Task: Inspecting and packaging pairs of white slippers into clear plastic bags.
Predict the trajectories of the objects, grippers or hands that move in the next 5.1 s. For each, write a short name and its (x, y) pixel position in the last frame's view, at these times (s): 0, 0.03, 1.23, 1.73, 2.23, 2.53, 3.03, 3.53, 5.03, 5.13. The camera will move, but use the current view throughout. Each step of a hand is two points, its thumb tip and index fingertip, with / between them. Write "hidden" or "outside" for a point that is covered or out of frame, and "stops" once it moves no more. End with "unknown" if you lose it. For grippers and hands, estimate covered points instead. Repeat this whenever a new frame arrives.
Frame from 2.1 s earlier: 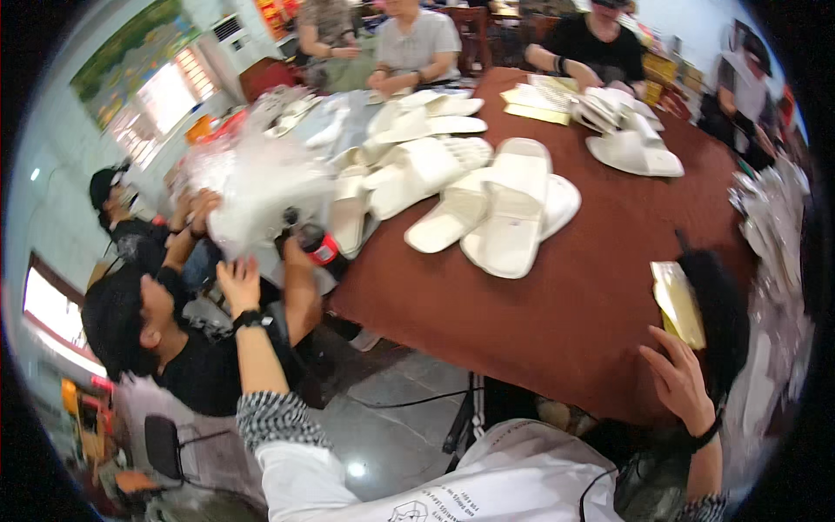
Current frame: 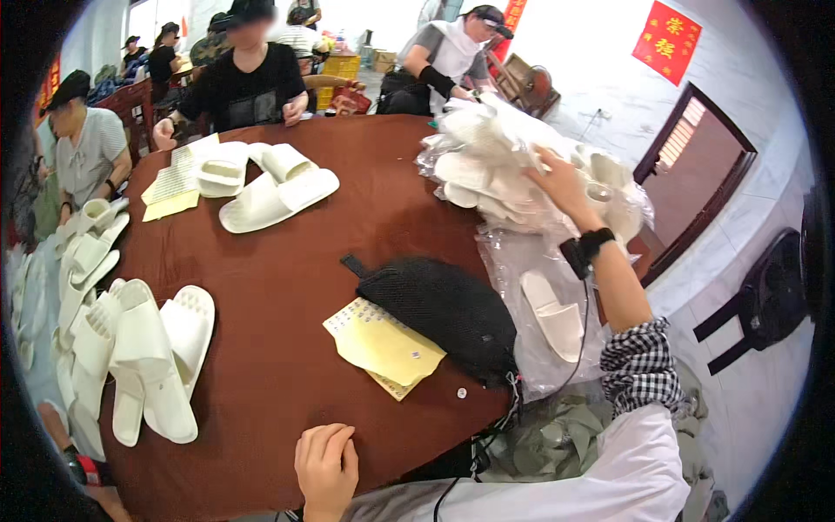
clear plastic bag: (493, 141) (492, 141) (391, 99) (318, 118) (565, 211) (592, 277) (594, 322) (564, 319) stops
white slipper: hidden hidden (395, 140) (357, 300) (297, 320) stops
white slipper: hidden hidden (364, 146) (360, 260) (334, 278) stops
left hand: (353, 441)/(354, 431) (352, 442)/(353, 431) (348, 436)/(349, 426) (416, 427)/(413, 395) (417, 378)/(420, 352) (540, 370)/(511, 317) (550, 369)/(551, 326) (525, 352)/(518, 330) (530, 364)/(527, 328) (470, 360)/(457, 322)
right hand: (537, 168)/(543, 148) (530, 165)/(537, 145) (466, 19)/(440, 18) outside (673, 253)/(668, 211) (628, 322)/(632, 302) (620, 337)/(621, 317) (593, 336)/(581, 324) (585, 322)/(573, 313) (590, 328)/(583, 318)

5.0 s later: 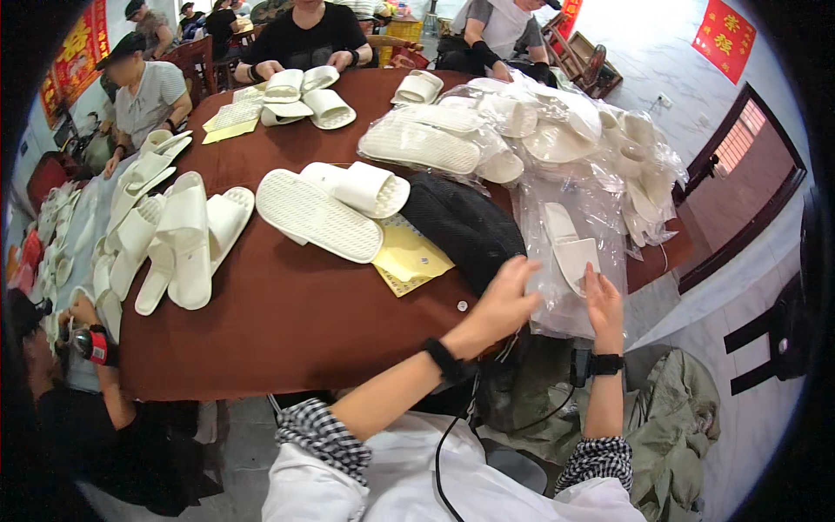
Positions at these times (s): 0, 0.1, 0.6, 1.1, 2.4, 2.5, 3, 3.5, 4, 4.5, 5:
white slipper: (318, 215) (318, 215) (319, 208) (367, 277) (320, 335) (325, 332) (330, 331) (330, 331) (330, 331) (330, 331) (335, 310)
white slipper: (357, 188) (357, 188) (357, 188) (278, 251) (275, 295) (264, 308) (265, 305) (262, 309) (258, 313) (253, 318) (275, 314)
left hand: (535, 294)/(537, 259) (471, 270)/(465, 235) (322, 216)/(322, 213) (320, 324)/(326, 306) (291, 342)/(271, 302) (300, 370)/(270, 328) (323, 345)/(296, 333) (336, 274)/(325, 270) (252, 291)/(254, 283) (281, 331)/(275, 310) (315, 375)/(294, 340)
right hand: (605, 280)/(594, 270) (608, 286)/(604, 277) (485, 302)/(471, 293) (446, 324)/(441, 293) (379, 332)/(353, 301) (372, 316)/(344, 285) (393, 286)/(380, 252) (455, 273)/(450, 253) (446, 286)/(441, 267) (425, 311)/(421, 283) (349, 393)/(337, 349)

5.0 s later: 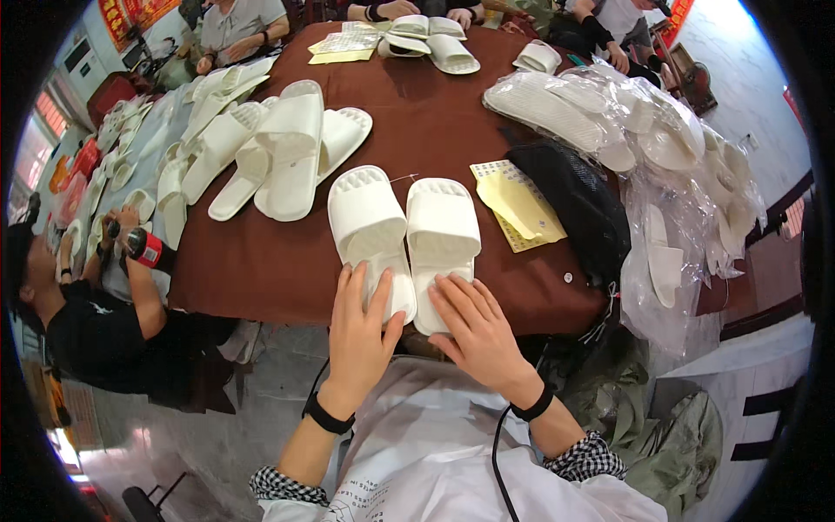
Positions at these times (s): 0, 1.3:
white slipper: (442, 251) (459, 235)
left hand: (400, 315)/(388, 274) (414, 330)/(390, 291)
right hand: (431, 341)/(434, 292) (411, 302)/(411, 286)

